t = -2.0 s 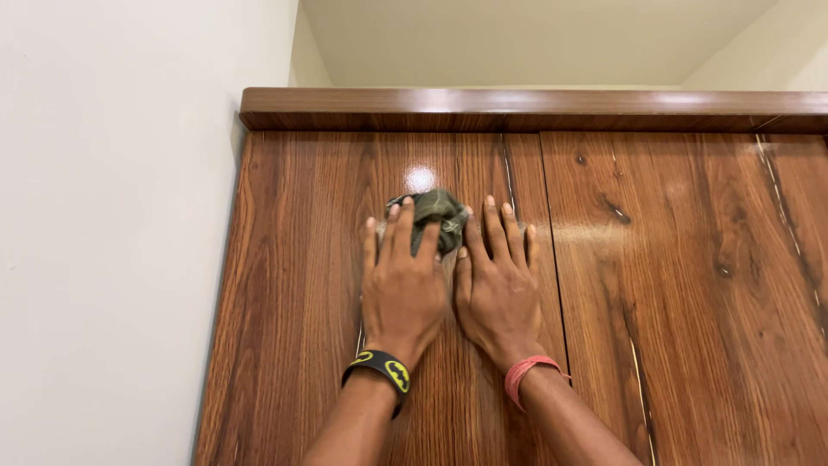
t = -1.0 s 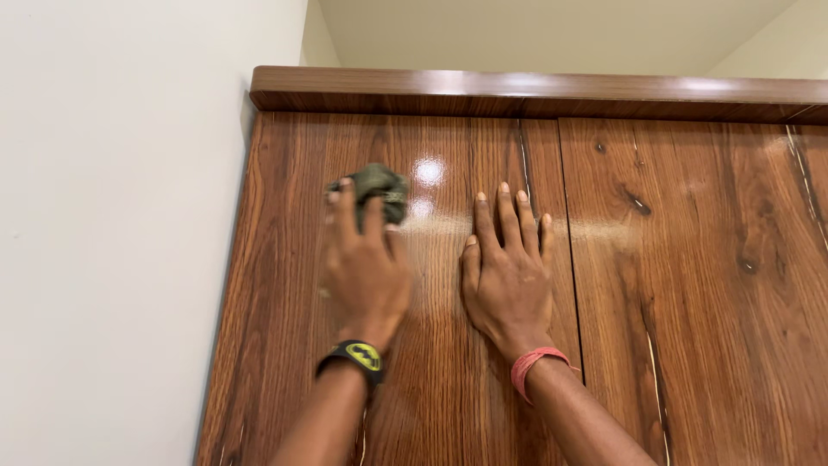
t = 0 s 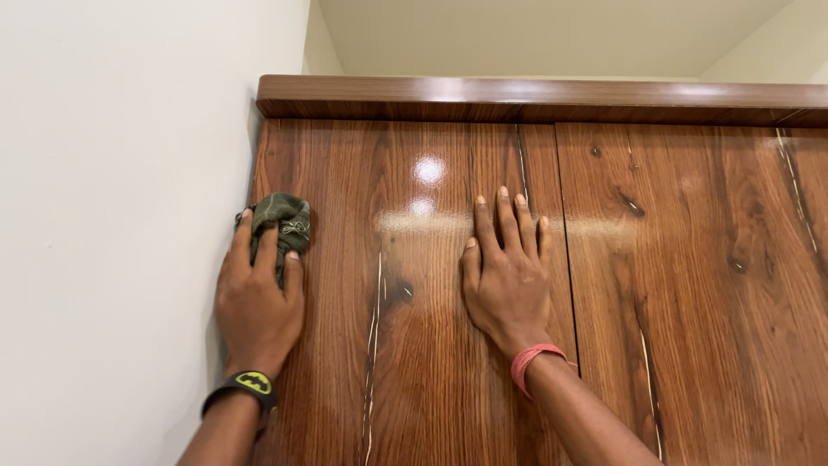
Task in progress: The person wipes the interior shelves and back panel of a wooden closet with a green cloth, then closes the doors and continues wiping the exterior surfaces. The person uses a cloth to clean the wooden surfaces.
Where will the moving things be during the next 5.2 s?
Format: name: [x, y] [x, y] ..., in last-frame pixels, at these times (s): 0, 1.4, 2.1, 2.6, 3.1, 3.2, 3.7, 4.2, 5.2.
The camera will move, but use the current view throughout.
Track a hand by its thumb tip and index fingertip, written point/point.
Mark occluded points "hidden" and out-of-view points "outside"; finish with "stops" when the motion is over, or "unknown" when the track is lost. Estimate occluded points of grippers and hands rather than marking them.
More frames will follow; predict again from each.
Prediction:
green cloth: [279, 225] [507, 251] [381, 250] [501, 267] [509, 276] [489, 275] [343, 270] [276, 267] [531, 291]
left hand: [291, 258]/[272, 229] [528, 282]/[511, 257] [395, 279]/[377, 255] [522, 304]/[496, 273] [526, 316]/[506, 279] [508, 324]/[487, 280] [348, 306]/[334, 278] [290, 303]/[274, 274] [550, 336]/[536, 299]
right hand: [472, 244]/[483, 199] [572, 249]/[570, 213] [570, 252]/[569, 218] [575, 251]/[569, 220] [580, 255]/[572, 220] [580, 254]/[574, 219] [570, 256]/[570, 221] [567, 257]/[570, 222] [568, 290]/[566, 243]

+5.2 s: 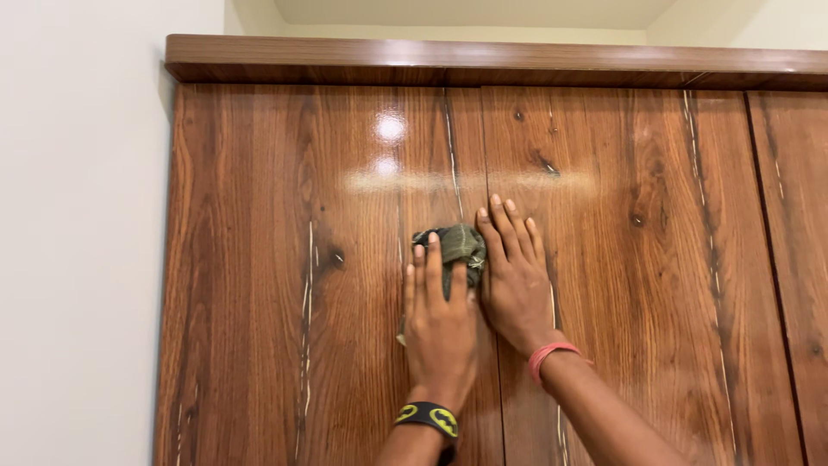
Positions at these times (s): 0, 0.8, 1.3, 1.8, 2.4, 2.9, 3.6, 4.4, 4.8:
green cloth: [454, 254] [426, 251] [455, 273] [455, 263] [457, 227] [464, 290] [424, 291] [197, 316] [309, 302]
left hand: [470, 294]/[458, 260] [443, 285]/[422, 257] [474, 302]/[453, 284] [466, 303]/[461, 268] [476, 262]/[459, 223] [481, 330]/[468, 293] [437, 322]/[427, 290] [222, 338]/[196, 313] [336, 324]/[309, 303]
right hand: [486, 252]/[484, 208] [489, 255]/[494, 215] [489, 257]/[493, 218] [489, 260]/[492, 217] [490, 260]/[491, 226] [498, 308]/[496, 264] [498, 320]/[494, 273] [481, 320]/[492, 272] [481, 321]/[493, 273]

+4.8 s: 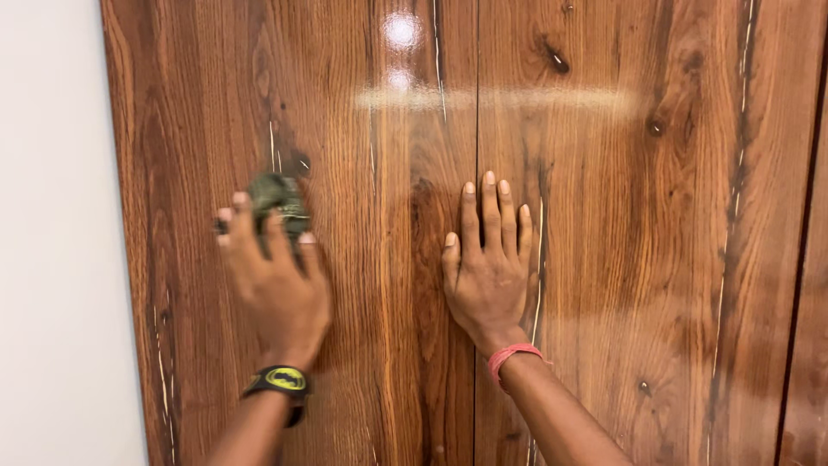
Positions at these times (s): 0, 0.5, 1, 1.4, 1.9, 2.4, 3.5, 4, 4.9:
green cloth: [274, 211] [420, 226] [210, 240] [164, 251] [370, 256] [431, 270] [248, 258] [445, 244] [186, 216]
left hand: [304, 235]/[275, 212] [432, 265]/[418, 228] [230, 268]/[209, 243] [193, 276]/[162, 249] [390, 282]/[373, 251] [442, 304]/[429, 275] [277, 285]/[248, 264] [462, 277]/[444, 245] [210, 243]/[186, 218]
right hand: [455, 235]/[471, 183] [455, 239]/[472, 189] [452, 236]/[470, 189] [454, 236]/[472, 188] [457, 272]/[465, 225] [464, 320]/[475, 276] [463, 320]/[471, 278] [464, 323]/[472, 278] [425, 260]/[438, 215]

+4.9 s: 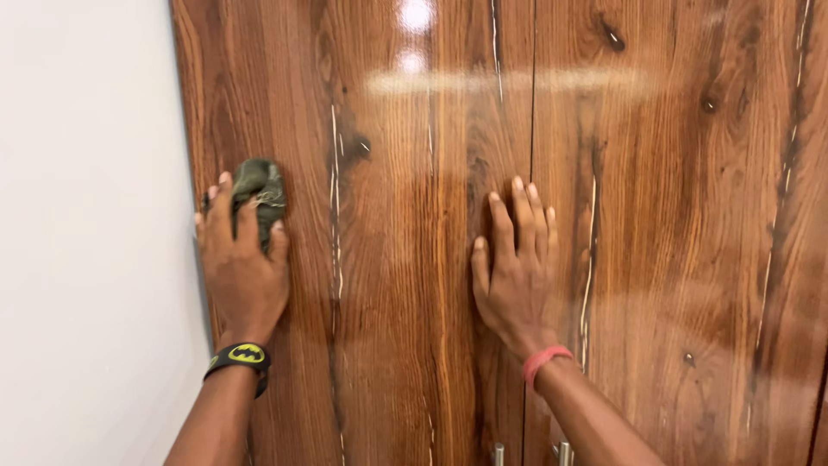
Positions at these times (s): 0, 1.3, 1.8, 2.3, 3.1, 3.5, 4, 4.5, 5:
green cloth: [254, 197] [420, 165] [523, 154] [594, 138] [649, 129] [667, 153] [672, 168] [620, 128] [678, 140]
left hand: [276, 222]/[253, 198] [444, 194]/[428, 166] [548, 175]/[521, 160] [615, 165]/[590, 139] [663, 158]/[639, 126] [654, 172]/[654, 152] [647, 173]/[651, 149] [591, 153]/[570, 121] [620, 157]/[606, 112]
right hand: [482, 236]/[497, 193] [677, 178]/[685, 139] [680, 181]/[687, 139] [681, 182]/[690, 138] [676, 183]/[689, 142] [679, 189]/[690, 152] [690, 192]/[722, 144] [627, 150]/[623, 116] [696, 160]/[684, 121]

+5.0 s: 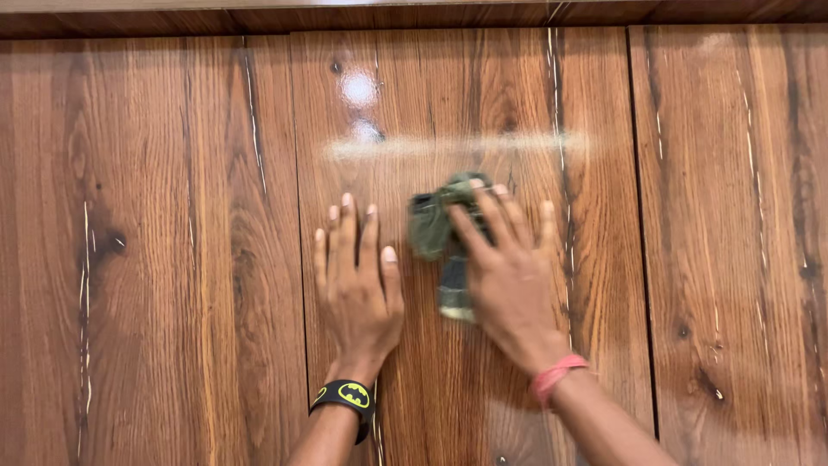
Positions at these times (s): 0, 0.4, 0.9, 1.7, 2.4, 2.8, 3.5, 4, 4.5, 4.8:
green cloth: [453, 227] [497, 213] [499, 216] [466, 253] [563, 249] [573, 279] [573, 331] [570, 309] [574, 290] [572, 303]
left hand: [386, 247]/[370, 203] [386, 251]/[376, 206] [413, 257]/[404, 208] [433, 263]/[421, 216] [479, 277]/[471, 236] [530, 301]/[476, 239] [535, 323]/[520, 274] stops
right hand: [475, 246]/[452, 208] [476, 240]/[505, 198] [512, 244]/[498, 203] [477, 280]/[459, 242] [582, 275]/[561, 246] [593, 295]/[570, 270] [588, 355]/[575, 321] [572, 340]/[571, 298] [578, 319]/[574, 275] [589, 330]/[577, 289]

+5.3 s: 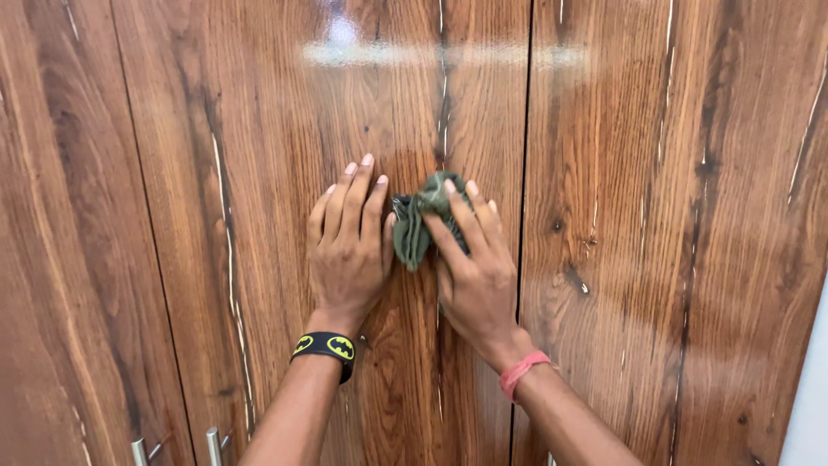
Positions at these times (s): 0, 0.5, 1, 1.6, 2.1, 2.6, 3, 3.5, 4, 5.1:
green cloth: [431, 219] [455, 190] [457, 206] [441, 262] [433, 248] [447, 212] [453, 217] [425, 261] [417, 257] [437, 157]
left hand: [391, 212]/[378, 172] [386, 223]/[382, 179] [392, 234]/[380, 178] [392, 235]/[382, 180] [389, 240]/[377, 196] [389, 248]/[379, 198] [389, 251]/[375, 200] [385, 249]/[375, 199] [376, 245]/[358, 195] [370, 245]/[345, 195]
right hand: [447, 248]/[429, 210] [473, 214]/[455, 182] [475, 226]/[453, 194] [463, 283]/[440, 255] [454, 271]/[435, 236] [458, 239]/[445, 198] [475, 234]/[453, 202] [454, 274]/[429, 246] [443, 280]/[419, 245] [453, 189]/[443, 138]

